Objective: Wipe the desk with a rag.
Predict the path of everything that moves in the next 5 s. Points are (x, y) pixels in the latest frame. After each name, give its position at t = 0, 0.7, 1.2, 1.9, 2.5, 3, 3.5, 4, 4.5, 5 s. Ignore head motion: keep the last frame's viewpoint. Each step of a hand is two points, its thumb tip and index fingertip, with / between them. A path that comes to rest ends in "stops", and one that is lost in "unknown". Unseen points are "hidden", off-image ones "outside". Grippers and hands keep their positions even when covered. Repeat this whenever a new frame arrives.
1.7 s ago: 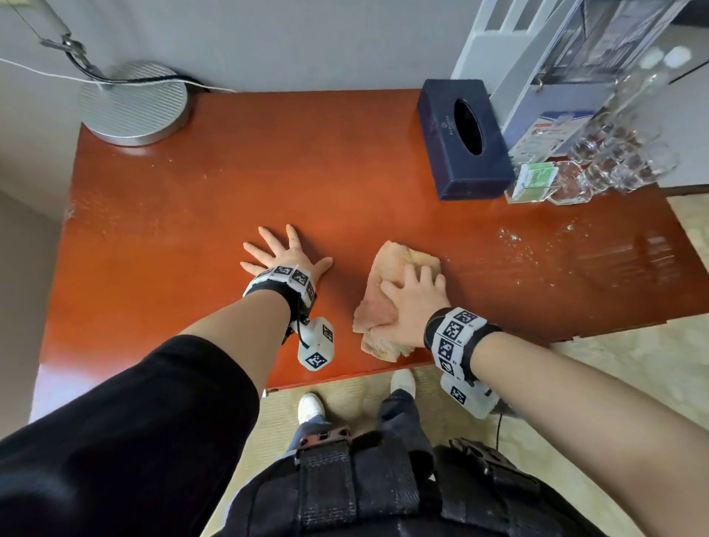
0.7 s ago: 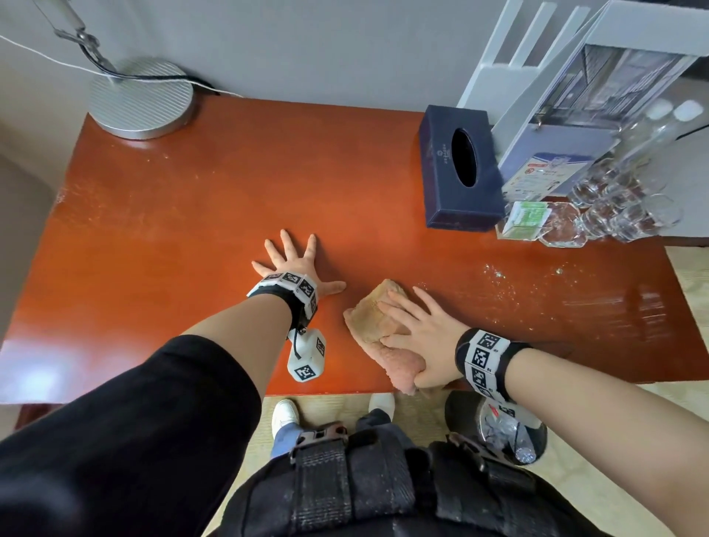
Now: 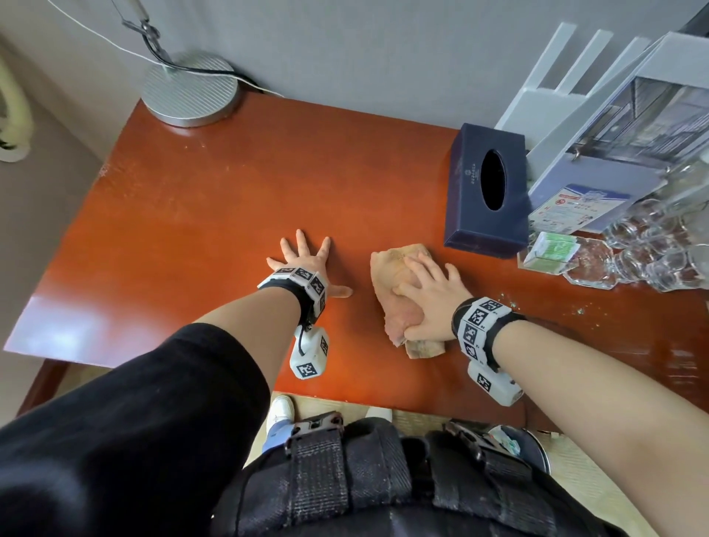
peach-colored rag: (407, 300) (426, 314) (412, 358) (435, 369) (462, 336) (487, 310) (499, 328) (491, 368) (497, 360) (533, 339)
left hand: (354, 293)/(327, 237) (354, 293)/(326, 239) (358, 323)/(336, 259) (394, 309)/(363, 257) (411, 294)/(382, 249) (428, 294)/(405, 246) (428, 323)/(412, 263) (429, 347)/(416, 281) (456, 329)/(428, 266) (482, 317)/(440, 263)
right hand: (404, 334)/(395, 288) (391, 329)/(423, 294) (374, 378)/(410, 342) (454, 424)/(427, 368) (472, 376)/(446, 331) (471, 334)/(477, 294) (465, 340)/(489, 310) (467, 395)/(481, 355) (522, 411)/(490, 363) (545, 381)/(517, 336)

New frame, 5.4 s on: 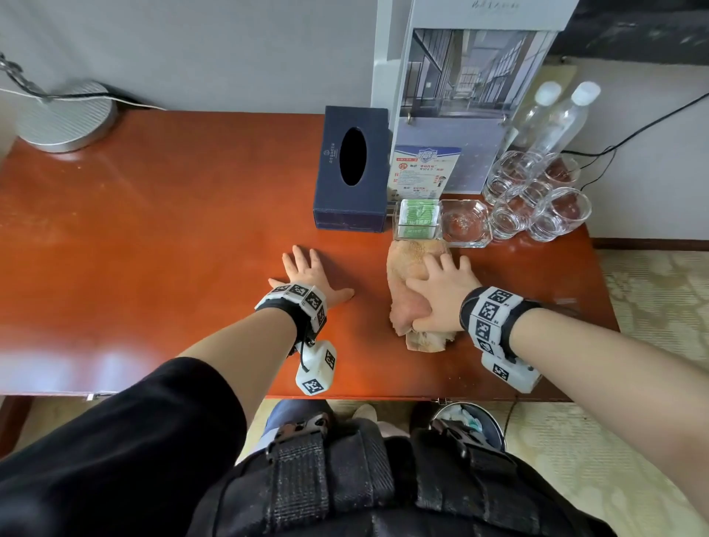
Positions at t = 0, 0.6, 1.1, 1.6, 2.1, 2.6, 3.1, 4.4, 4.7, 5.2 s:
peach-colored rag: (419, 295) (423, 315) (408, 339) (433, 342) (455, 312) (476, 308) (472, 336) (510, 297) (528, 302) (529, 353)
left hand: (353, 294)/(311, 251) (359, 299)/(313, 250) (356, 303)/(315, 248) (377, 307)/(333, 255) (400, 302)/(347, 256) (415, 305)/(371, 255) (426, 314)/(398, 259) (445, 312)/(402, 259) (457, 316)/(412, 265) (475, 327)/(436, 267)
right hand: (410, 323)/(413, 286) (400, 339)/(414, 303) (400, 382)/(402, 337) (473, 389)/(431, 354) (483, 349)/(444, 314) (478, 345)/(466, 306) (476, 382)/(463, 340) (504, 325)/(498, 287) (504, 324)/(514, 288) (522, 393)/(516, 349)

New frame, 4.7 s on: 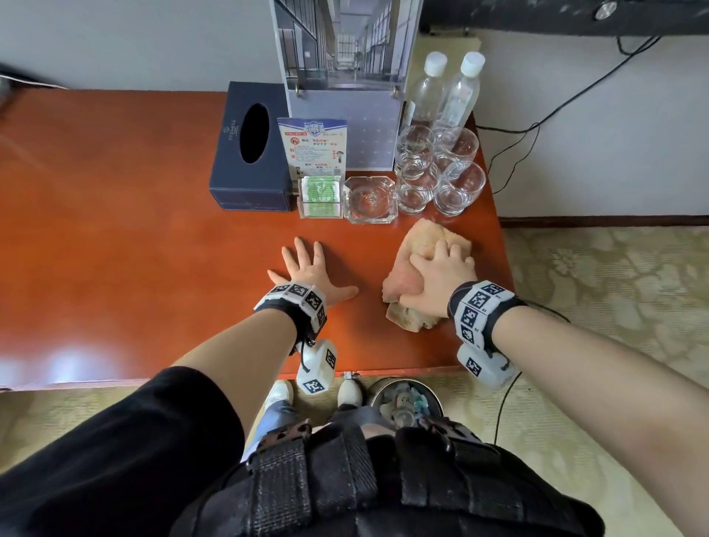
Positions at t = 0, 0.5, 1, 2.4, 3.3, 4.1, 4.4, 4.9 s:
peach-colored rag: (424, 275) (421, 323) (439, 311) (487, 308) (427, 313) (408, 313) (382, 311) (282, 310)
left hand: (358, 291)/(317, 243) (374, 302)/(341, 244) (391, 290)/(353, 229) (382, 292)/(356, 233) (358, 296)/(354, 239) (355, 299)/(344, 242) (328, 305)/(317, 246) (225, 316)/(226, 252)
right hand: (399, 297)/(414, 262) (410, 362)/(412, 321) (469, 349)/(440, 317) (459, 301)/(497, 293) (426, 336)/(426, 270) (419, 364)/(395, 278) (394, 361)/(367, 276) (287, 360)/(273, 272)

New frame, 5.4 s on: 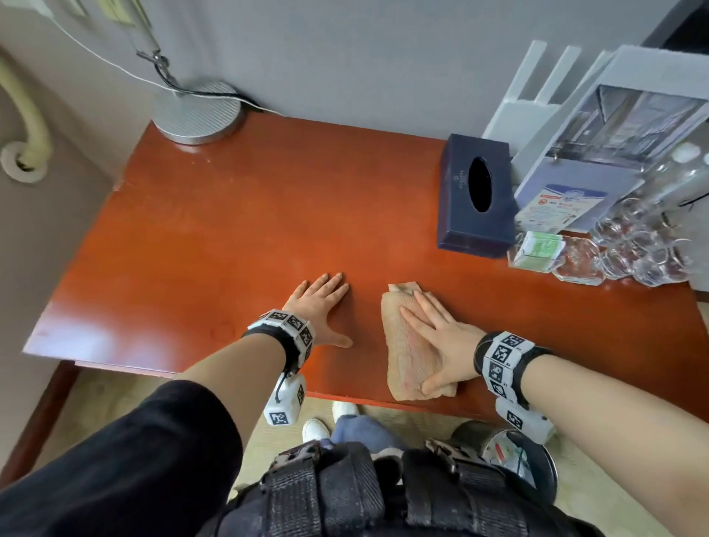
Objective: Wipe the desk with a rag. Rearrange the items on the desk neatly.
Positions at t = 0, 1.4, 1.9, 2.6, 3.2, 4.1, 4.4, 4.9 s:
peach-colored rag: (415, 342) (242, 318) (189, 311) (167, 306) (168, 306) (102, 297) stops
left hand: (353, 341)/(349, 279) (108, 308)/(113, 251) (57, 279)/(66, 256) (60, 286)/(55, 270) (114, 257)/(133, 241) (323, 261)/(328, 258) (347, 260)/(348, 252) (360, 242)/(362, 235)
right hand: (422, 394)/(401, 305) (161, 358)/(154, 275) (75, 355)/(89, 270) (35, 347)/(72, 267) (144, 282)/(163, 280) (367, 277)/(372, 279) (389, 274)/(394, 274) (397, 264)/(405, 263)

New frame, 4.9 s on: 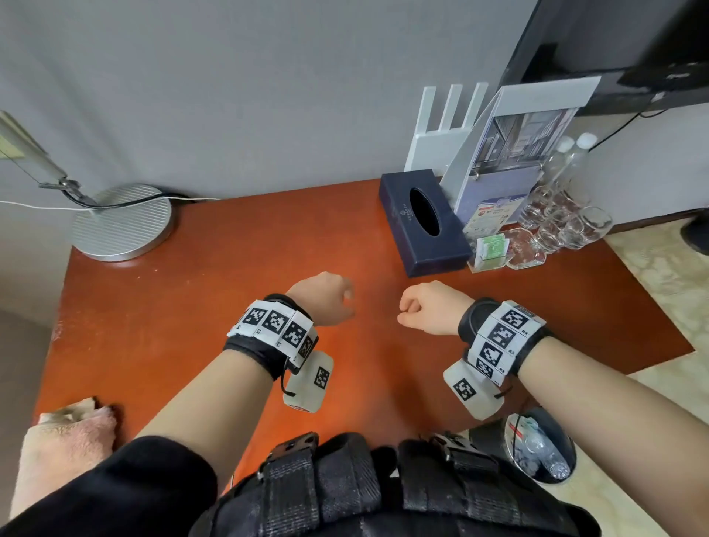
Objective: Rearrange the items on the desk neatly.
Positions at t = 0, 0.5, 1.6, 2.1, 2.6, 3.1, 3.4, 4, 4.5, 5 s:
clear drinking glass: (557, 230) (557, 230) (567, 226) (559, 228) (561, 238) (570, 244) (569, 225) (532, 226) (476, 234) (362, 257)
clear drinking glass: (585, 227) (585, 227) (600, 222) (585, 225) (583, 233) (593, 243) (603, 235) (568, 227) (511, 233) (411, 252)
left hand: (353, 305)/(350, 296) (427, 287)/(420, 280) (585, 227)/(564, 200) (584, 238)/(562, 206) (577, 249)/(572, 220) (586, 256)/(580, 224) (590, 239)/(572, 205) (564, 239)/(536, 202) (504, 249)/(481, 212) (390, 274)/(362, 233)
right hand: (396, 314)/(399, 309) (458, 289)/(456, 284) (614, 219)/(612, 197) (595, 225)/(593, 199) (586, 239)/(588, 205) (598, 250)/(599, 220) (607, 242)/(608, 210) (579, 238)/(571, 195) (524, 252)/(509, 203) (417, 275)/(400, 220)

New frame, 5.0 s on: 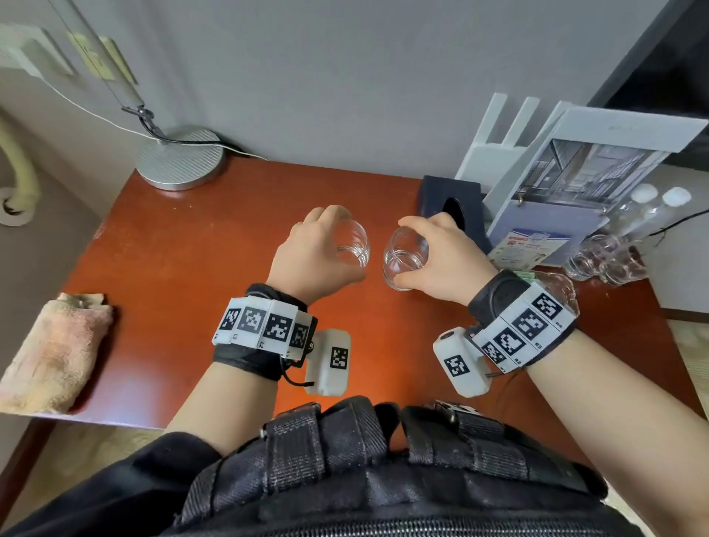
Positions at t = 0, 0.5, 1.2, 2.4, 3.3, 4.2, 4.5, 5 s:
clear drinking glass: (348, 245) (278, 248) (230, 247) (145, 194) (187, 215) (193, 220) (176, 214) (163, 211)
clear drinking glass: (405, 257) (332, 254) (290, 245) (193, 201) (220, 223) (224, 227) (213, 221) (207, 219)
left hand: (364, 269)/(352, 220) (302, 272)/(283, 222) (254, 268)/(233, 223) (161, 217)/(163, 182) (196, 235)/(206, 204) (208, 243)/(212, 205) (198, 223)/(195, 182) (210, 231)/(219, 228)
right hand: (394, 280)/(398, 219) (326, 275)/(324, 219) (285, 265)/(278, 212) (189, 218)/(196, 181) (217, 242)/(224, 209) (219, 249)/(228, 207) (206, 239)/(224, 197) (222, 243)/(234, 231)

